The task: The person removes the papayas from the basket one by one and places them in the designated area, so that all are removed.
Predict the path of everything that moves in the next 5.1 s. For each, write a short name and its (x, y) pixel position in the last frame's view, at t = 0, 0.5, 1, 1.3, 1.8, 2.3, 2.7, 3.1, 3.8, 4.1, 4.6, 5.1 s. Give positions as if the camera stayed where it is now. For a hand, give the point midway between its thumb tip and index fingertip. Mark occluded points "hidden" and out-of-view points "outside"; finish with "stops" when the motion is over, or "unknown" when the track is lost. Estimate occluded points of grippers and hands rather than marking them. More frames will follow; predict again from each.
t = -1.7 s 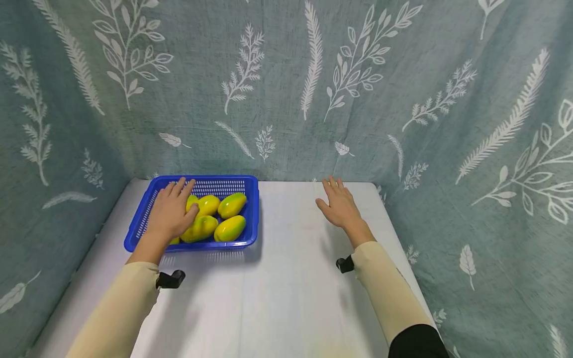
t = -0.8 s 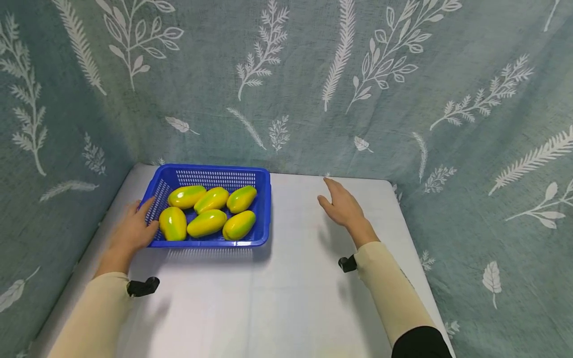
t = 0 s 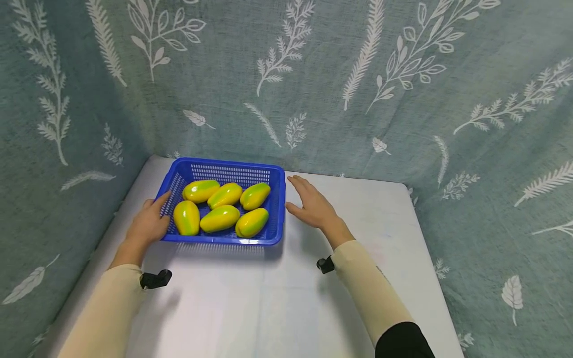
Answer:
yellow-green papaya: (252, 223) (252, 223) (252, 223) (248, 225) (248, 226) (247, 226) (246, 217) (250, 204) (282, 182) (298, 181) (318, 194) (322, 211)
right hand: (280, 190) (254, 202) (240, 214) (235, 220) (235, 224) (238, 225) (236, 217) (241, 204) (273, 180) (290, 181) (313, 189) (316, 203)

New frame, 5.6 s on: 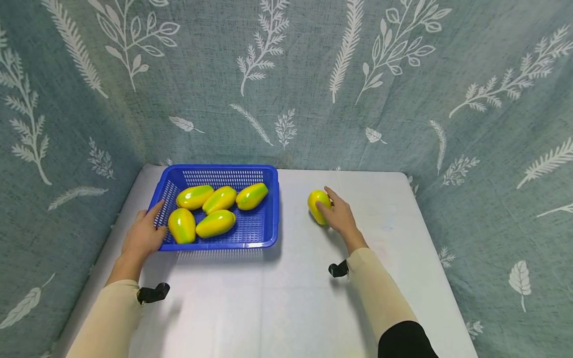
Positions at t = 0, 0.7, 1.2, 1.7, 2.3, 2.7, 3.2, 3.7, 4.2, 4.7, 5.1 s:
right hand: (313, 195) (310, 204) (315, 210) (316, 211) (305, 203) (273, 193) (218, 203) (198, 211) (188, 219) (189, 222) (195, 222)

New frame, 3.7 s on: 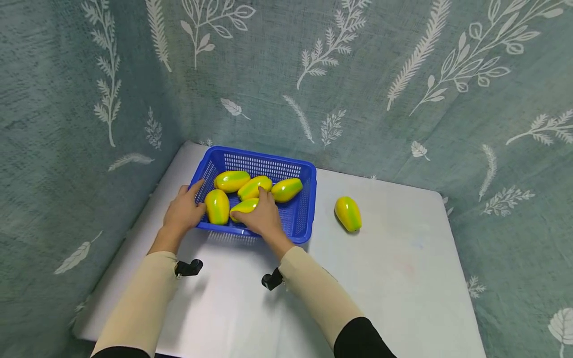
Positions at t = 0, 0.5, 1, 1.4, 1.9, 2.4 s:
yellow-green papaya: (246, 209) (239, 211) (237, 212) (240, 213) (247, 210) (268, 194)
right hand: (240, 198) (229, 204) (228, 207) (234, 208) (242, 205) (265, 190)

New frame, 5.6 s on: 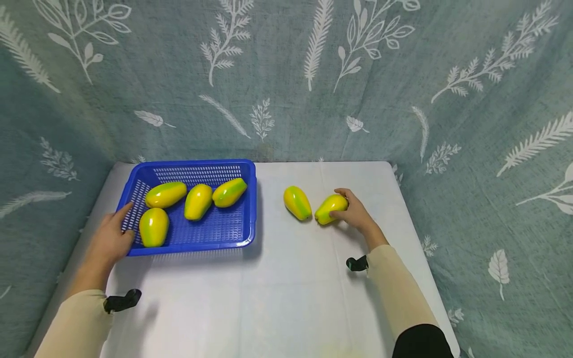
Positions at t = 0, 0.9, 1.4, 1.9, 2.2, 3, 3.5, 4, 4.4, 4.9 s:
yellow-green papaya: (229, 192) (229, 192) (229, 192) (229, 192) (229, 192) (229, 192) (225, 193) (221, 203) (223, 211) (220, 210)
right hand: (325, 201) (330, 194) (307, 176) (258, 170) (235, 172) (203, 185) (200, 188) (198, 206) (200, 219) (197, 216)

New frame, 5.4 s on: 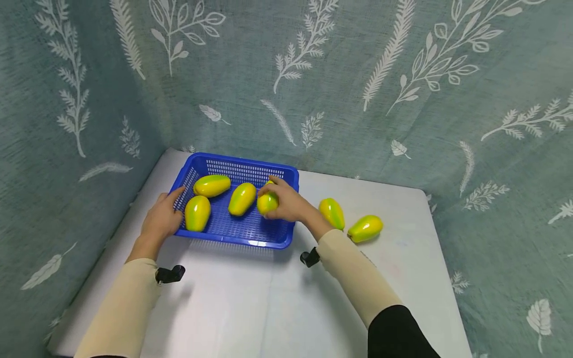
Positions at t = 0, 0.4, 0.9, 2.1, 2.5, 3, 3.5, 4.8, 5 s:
yellow-green papaya: (268, 201) (285, 194) (314, 191) (383, 199) (401, 209) (409, 231) (406, 243) (399, 236) (404, 240)
right hand: (256, 206) (273, 200) (301, 195) (370, 198) (386, 208) (395, 227) (392, 239) (394, 232) (395, 222)

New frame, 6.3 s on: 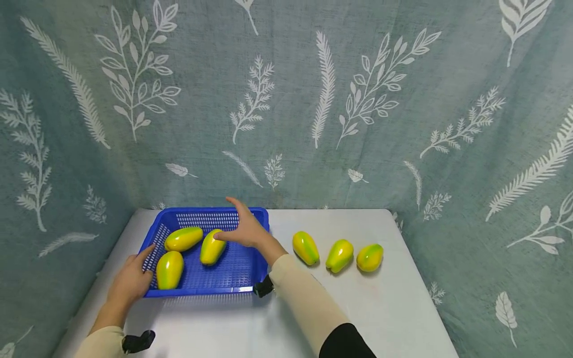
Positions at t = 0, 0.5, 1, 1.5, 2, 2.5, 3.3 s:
yellow-green papaya: (213, 247) (213, 247) (211, 249) (211, 249) (211, 256) (222, 244) (252, 220)
right hand: (213, 215) (206, 233) (199, 244) (197, 251) (200, 258) (211, 246) (241, 223)

